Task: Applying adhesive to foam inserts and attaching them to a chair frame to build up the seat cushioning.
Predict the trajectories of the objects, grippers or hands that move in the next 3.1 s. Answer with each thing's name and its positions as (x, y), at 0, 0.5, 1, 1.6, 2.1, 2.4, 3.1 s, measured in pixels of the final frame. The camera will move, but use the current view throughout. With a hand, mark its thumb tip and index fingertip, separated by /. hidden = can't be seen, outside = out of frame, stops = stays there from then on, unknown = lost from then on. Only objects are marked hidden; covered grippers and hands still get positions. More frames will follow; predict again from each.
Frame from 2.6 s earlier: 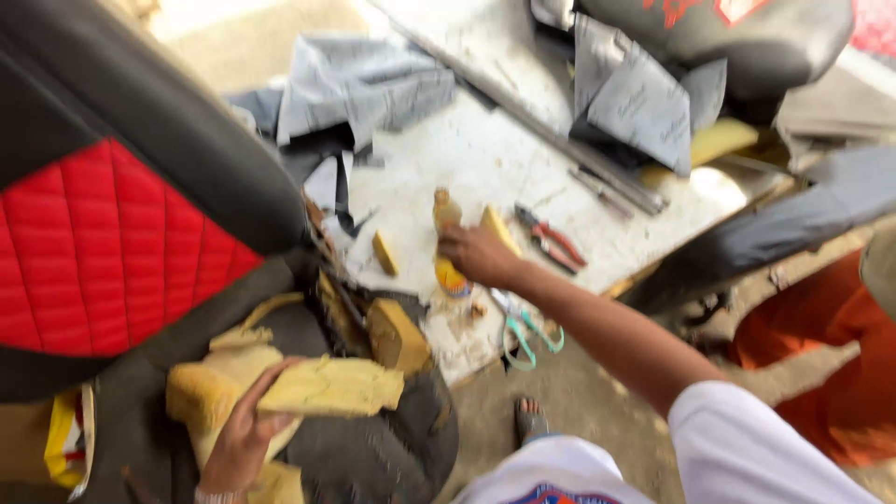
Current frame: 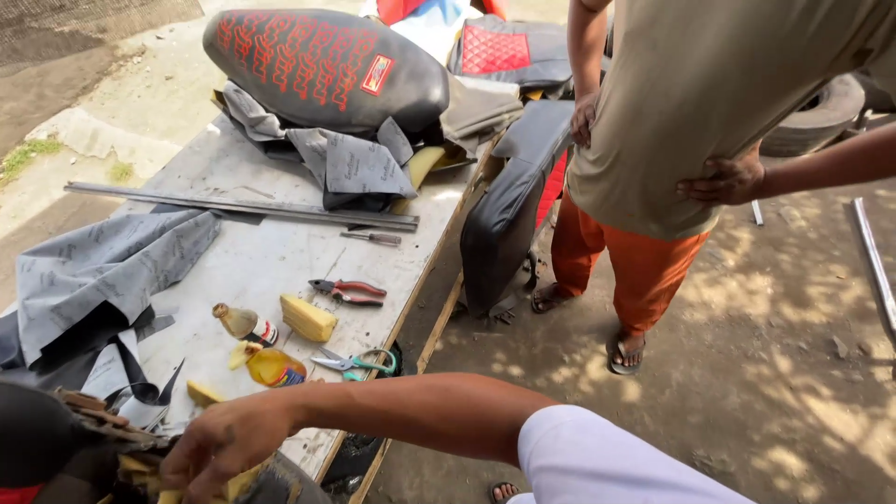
flat yellow foam insert: (224, 490) (230, 450) outside outside outside outside outside
right hand: (191, 488)/(188, 482) (205, 457)/(205, 446) outside/(170, 502) (141, 482)/(154, 488) outside outside outside

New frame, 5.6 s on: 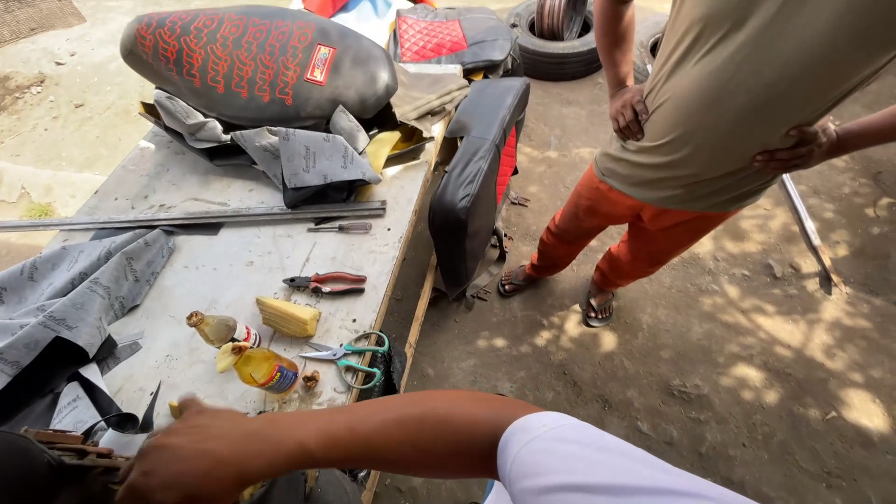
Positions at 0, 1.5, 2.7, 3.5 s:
right hand: outside outside outside outside/(155, 496)

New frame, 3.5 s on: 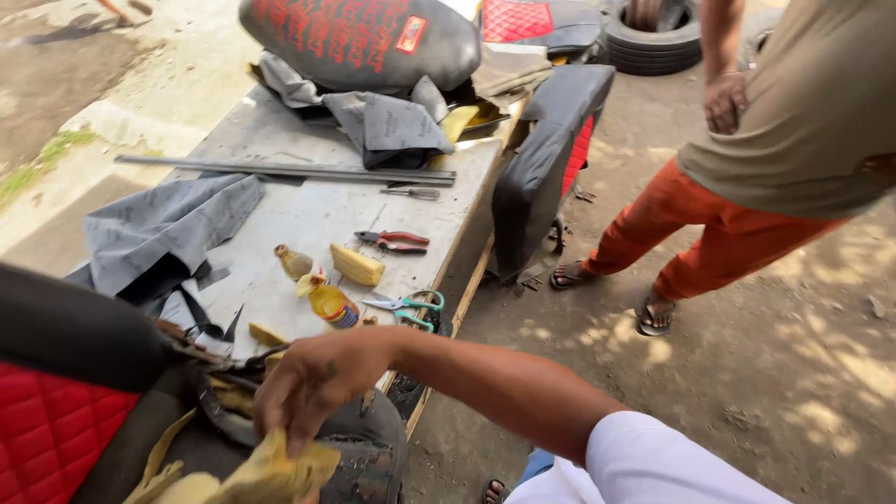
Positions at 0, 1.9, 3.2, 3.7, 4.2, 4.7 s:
flat yellow foam insert: (277, 475) (493, 388) (235, 378) (228, 383) (306, 423) (535, 420)
left hand: (302, 432)/(277, 435) (309, 404)/(291, 407) (310, 430)/(308, 431) (322, 437)/(314, 436) (328, 419)/(324, 430) (315, 423)/(311, 426)
right hand: (279, 375)/(269, 365) (528, 387)/(512, 382) (258, 413)/(264, 404) (261, 404)/(262, 397) (351, 390)/(344, 391) (577, 375)/(561, 374)

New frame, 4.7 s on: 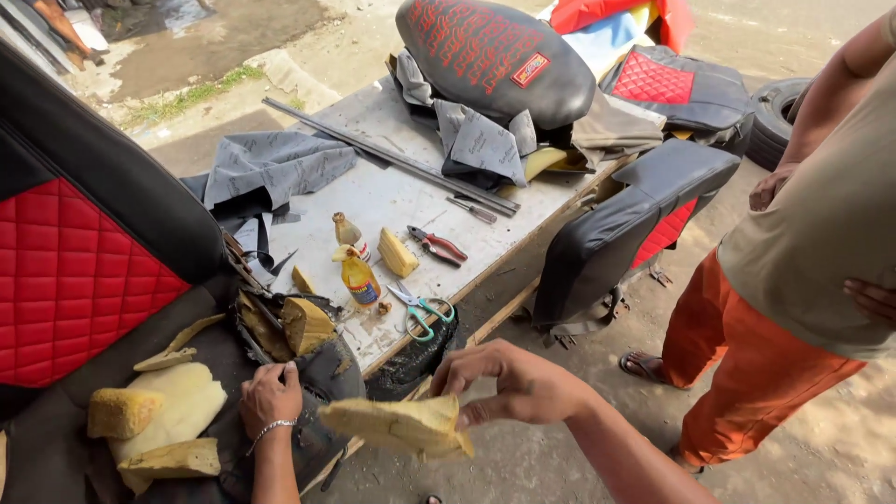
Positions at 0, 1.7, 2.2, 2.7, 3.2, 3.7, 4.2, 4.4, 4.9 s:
flat yellow foam insert: (399, 424) (202, 340) (240, 305) (245, 300) (199, 363) (235, 305) (237, 307) (244, 319) (215, 301)
right hand: (448, 406)/(446, 402) (211, 343)/(199, 344) (256, 330)/(260, 327) (264, 316)/(267, 311) (233, 360)/(221, 353) (250, 325)/(257, 325) (264, 304)/(263, 297) (263, 307)/(271, 305) (272, 246)/(257, 274)

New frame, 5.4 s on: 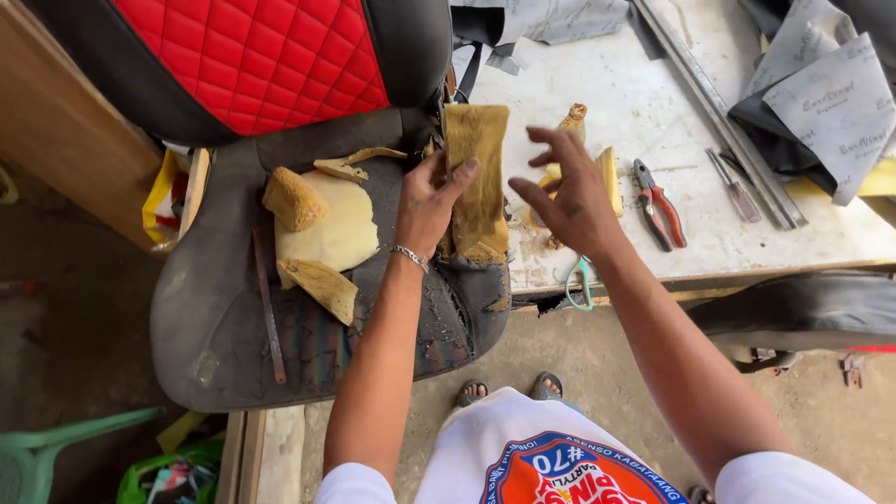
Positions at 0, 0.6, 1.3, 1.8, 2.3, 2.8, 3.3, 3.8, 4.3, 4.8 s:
flat yellow foam insert: (476, 175) (464, 167) (435, 199) (448, 220) (447, 220) (445, 218) (438, 221) (439, 217) stops
left hand: (484, 159)/(468, 151) (446, 217)/(447, 211) (426, 202)/(430, 171) (440, 221)/(443, 178) (440, 222)/(444, 184) (443, 222)/(444, 183) (421, 226)/(424, 184) (441, 222)/(446, 187) (433, 223)/(424, 183) (432, 237)/(433, 203)
right hand: (509, 184)/(527, 131) (462, 209)/(489, 165) (427, 241)/(444, 213) (448, 273)/(460, 275) (461, 279)/(467, 270) (448, 271)/(457, 263) (444, 281)/(449, 275) (447, 256)/(446, 243) (443, 230)/(441, 222) (434, 231)/(452, 176)

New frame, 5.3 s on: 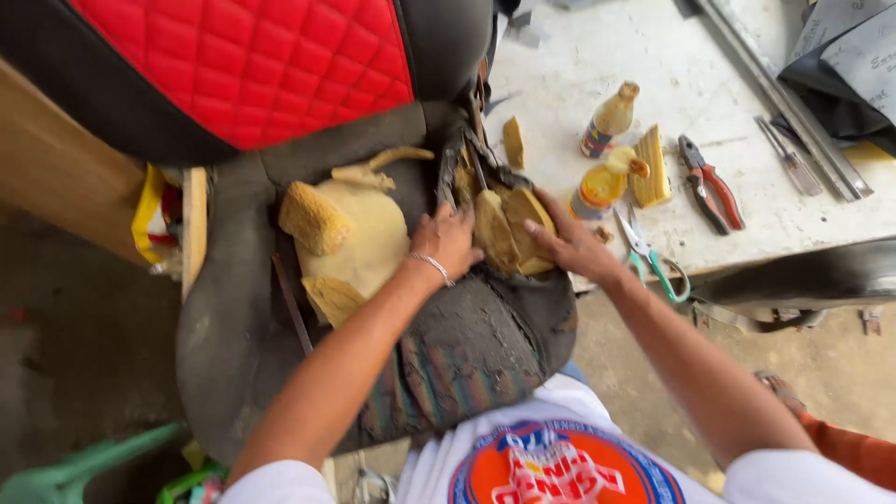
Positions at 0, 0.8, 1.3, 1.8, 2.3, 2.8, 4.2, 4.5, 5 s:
flat yellow foam insert: (493, 230) (503, 251) (500, 234) (505, 248) (497, 235) stops
rusty hacksaw blade: (295, 315) (295, 315) (295, 315) (295, 315) (295, 315) (295, 315) (297, 332) (297, 341) (485, 311)
left hand: (484, 254)/(471, 206) (470, 243)/(467, 263) (507, 262)/(481, 246) (520, 282)/(496, 260) (538, 280)/(489, 221) (507, 276)/(485, 226) (313, 368)/(298, 372) (334, 387)/(325, 374) (461, 337)/(462, 326)
right hand: (516, 228)/(523, 189) (482, 255)/(474, 243) (480, 222)/(466, 215) (488, 237)/(477, 228) (642, 171)/(630, 171) (538, 290)/(561, 239) (555, 380)/(561, 378) (502, 408)/(504, 413) (531, 413)/(524, 363)

